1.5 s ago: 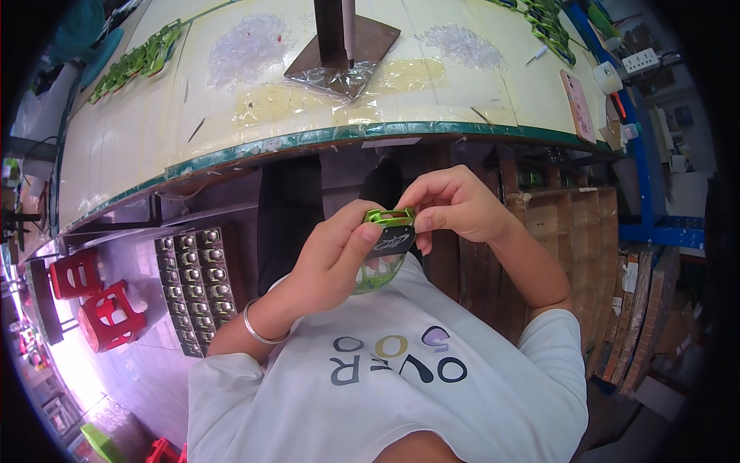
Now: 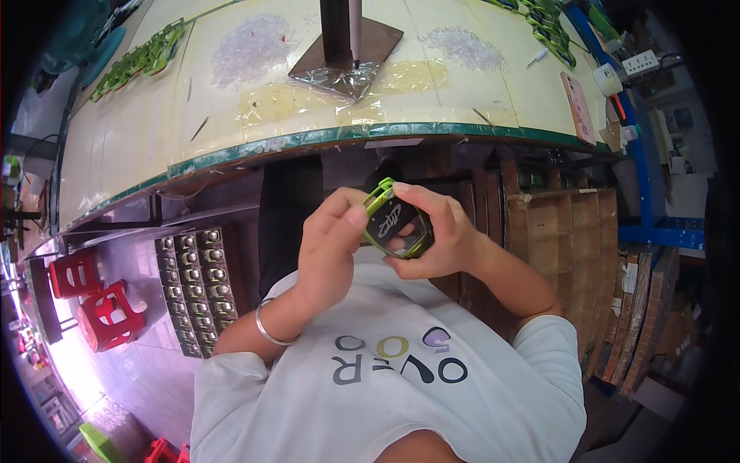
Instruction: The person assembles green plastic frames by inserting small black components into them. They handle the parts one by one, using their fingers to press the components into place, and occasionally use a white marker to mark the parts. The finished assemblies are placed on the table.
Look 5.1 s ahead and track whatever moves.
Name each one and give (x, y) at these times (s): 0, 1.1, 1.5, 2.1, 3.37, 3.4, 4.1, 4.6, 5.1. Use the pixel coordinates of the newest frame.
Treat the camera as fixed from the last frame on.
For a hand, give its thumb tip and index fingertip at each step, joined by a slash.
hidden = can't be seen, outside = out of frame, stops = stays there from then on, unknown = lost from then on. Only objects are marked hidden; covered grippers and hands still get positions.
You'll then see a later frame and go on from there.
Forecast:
green toy car shell: (397, 222) (389, 238) (393, 237) (409, 223) (410, 114) (412, 115) (409, 102) (417, 92) (429, 100)
left hand: (358, 204)/(383, 203) (368, 216)/(388, 205) (366, 200)/(376, 178) (369, 204)/(372, 155) (384, 110)/(366, 76) (388, 112)/(367, 76) (397, 187)/(338, 80) (406, 206)/(343, 75) (420, 191)/(350, 84)
right hand: (392, 252)/(399, 188) (405, 239)/(389, 199) (393, 263)/(390, 212) (431, 203)/(391, 162) (443, 71)/(378, 72) (447, 72)/(379, 73) (424, 67)/(377, 85) (428, 62)/(380, 80) (448, 75)/(392, 86)

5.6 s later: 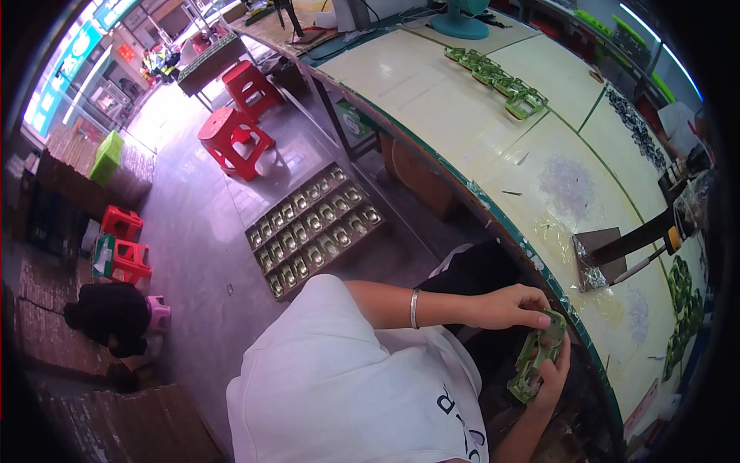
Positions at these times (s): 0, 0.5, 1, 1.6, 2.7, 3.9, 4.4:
green toy car shell: (538, 355) (533, 368) (532, 381) (531, 392) (531, 393) (666, 318) (668, 294)
left hand: (545, 323)/(549, 316) (519, 360)/(539, 334) (520, 378)/(537, 349) (542, 358)/(536, 354) (537, 359)/(533, 358) (533, 235)/(533, 236) (518, 123)/(518, 122)
right hand: (555, 360)/(549, 330) (515, 388)/(547, 351) (512, 398)/(543, 362) (514, 399)/(545, 372) (513, 397)/(541, 376) (656, 331)/(670, 314) (669, 310)/(677, 298)

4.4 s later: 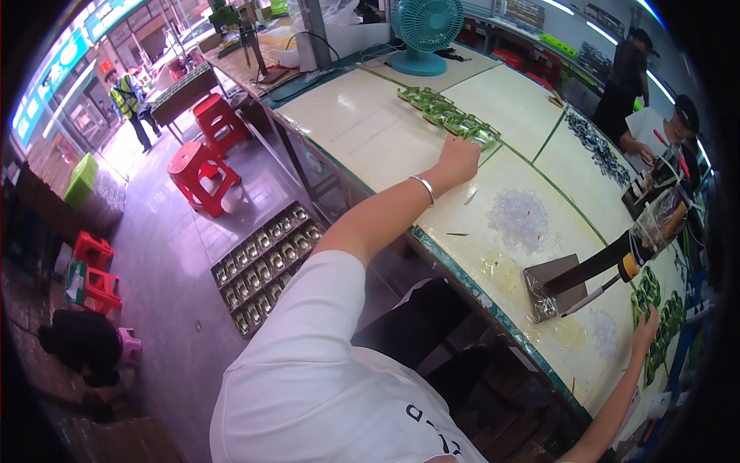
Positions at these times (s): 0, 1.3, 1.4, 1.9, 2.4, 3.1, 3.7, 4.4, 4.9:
green toy car shell: (639, 304) (638, 320) stops
green toy car shell: (482, 141) (511, 400) (516, 400) (524, 403) (522, 407) (519, 408) (518, 408) (486, 395) (464, 384)
left hand: (469, 160)/(470, 159) (487, 246)/(488, 244) (488, 233)/(489, 231) (493, 231)/(494, 229) (496, 283)/(500, 281) (494, 404)/(517, 397) (490, 401)/(517, 397) (484, 358)/(491, 366) (463, 351)/(471, 360)
right hand: (643, 318)/(650, 305) (514, 407)/(514, 377) (519, 407)/(520, 379) (528, 406)/(530, 378) (526, 415)/(529, 378) (487, 417)/(528, 390) (488, 419)/(527, 393) (514, 390)/(529, 378) (585, 311)/(584, 310)

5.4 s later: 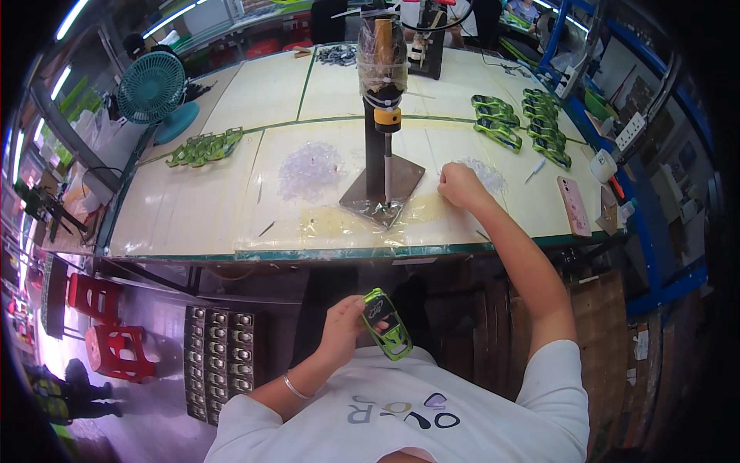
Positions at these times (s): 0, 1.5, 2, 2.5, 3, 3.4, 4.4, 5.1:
green toy car shell: (386, 325) (390, 324) (378, 310) (395, 319) (407, 321) (406, 317) (412, 301) (419, 269)
left hand: (362, 302)/(376, 302) (368, 303)/(382, 303) (355, 289)/(370, 286) (384, 307)/(395, 303) (400, 311)/(407, 305) (397, 310)/(406, 303) (391, 303)/(407, 289) (394, 274)/(401, 234)
right hand: (446, 185)/(447, 184) (445, 197)/(446, 193) (458, 210)/(452, 203) (438, 296)/(427, 287) (429, 307)/(423, 298) (426, 302)/(420, 295) (402, 331)/(397, 306) (440, 240)/(403, 236)

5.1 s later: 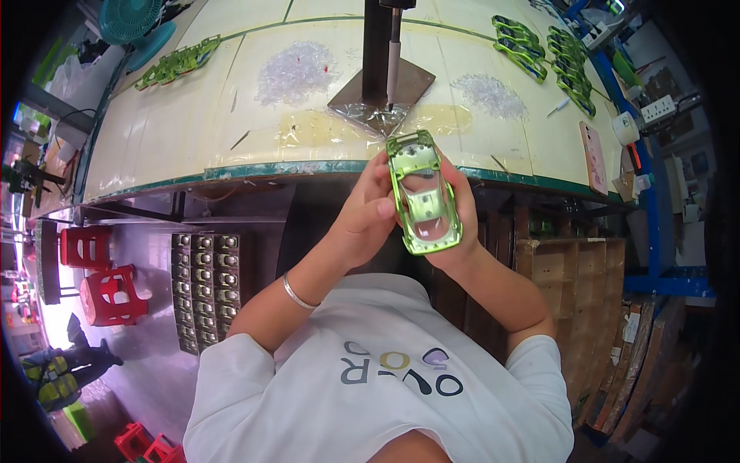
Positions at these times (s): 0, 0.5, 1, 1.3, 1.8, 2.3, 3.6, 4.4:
green toy car shell: (423, 192) (417, 153) (420, 151) (423, 147) (423, 148) (426, 138) stops
left hand: (392, 197)/(403, 146) (400, 160)/(397, 112) (401, 152)/(402, 112) (402, 139)/(406, 111) (416, 157)/(392, 115) (411, 206)/(375, 114) (417, 232)/(371, 113) (418, 232)/(368, 118)
right hand: (452, 159)/(406, 149) (450, 123)/(396, 118) (459, 120)/(408, 110) (465, 117)/(408, 109) (465, 118)/(403, 122) (449, 110)/(393, 120) stops

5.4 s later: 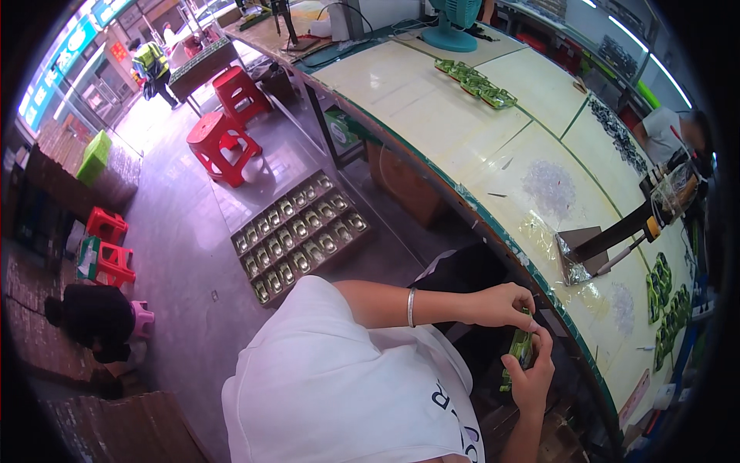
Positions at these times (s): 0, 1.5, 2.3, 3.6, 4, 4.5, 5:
green toy car shell: (519, 351) (645, 297) (661, 275) (661, 275) hidden hidden hidden
green toy car shell: hidden (463, 66) (463, 66) (451, 66) (452, 68) (416, 80) (521, 316)
left hand: (533, 329)/(528, 315) (672, 295)/(646, 351) (546, 247)/(569, 300) (482, 91)/(467, 79) (458, 84)/(452, 81) (416, 90)/(411, 88) (471, 341)/(479, 330)
right hand: (508, 360)/(537, 327) (635, 309)/(647, 295) (644, 322)/(652, 310) (569, 426)/(574, 422) (573, 425)/(579, 421) (563, 403)/(568, 398) (537, 323)/(525, 292)

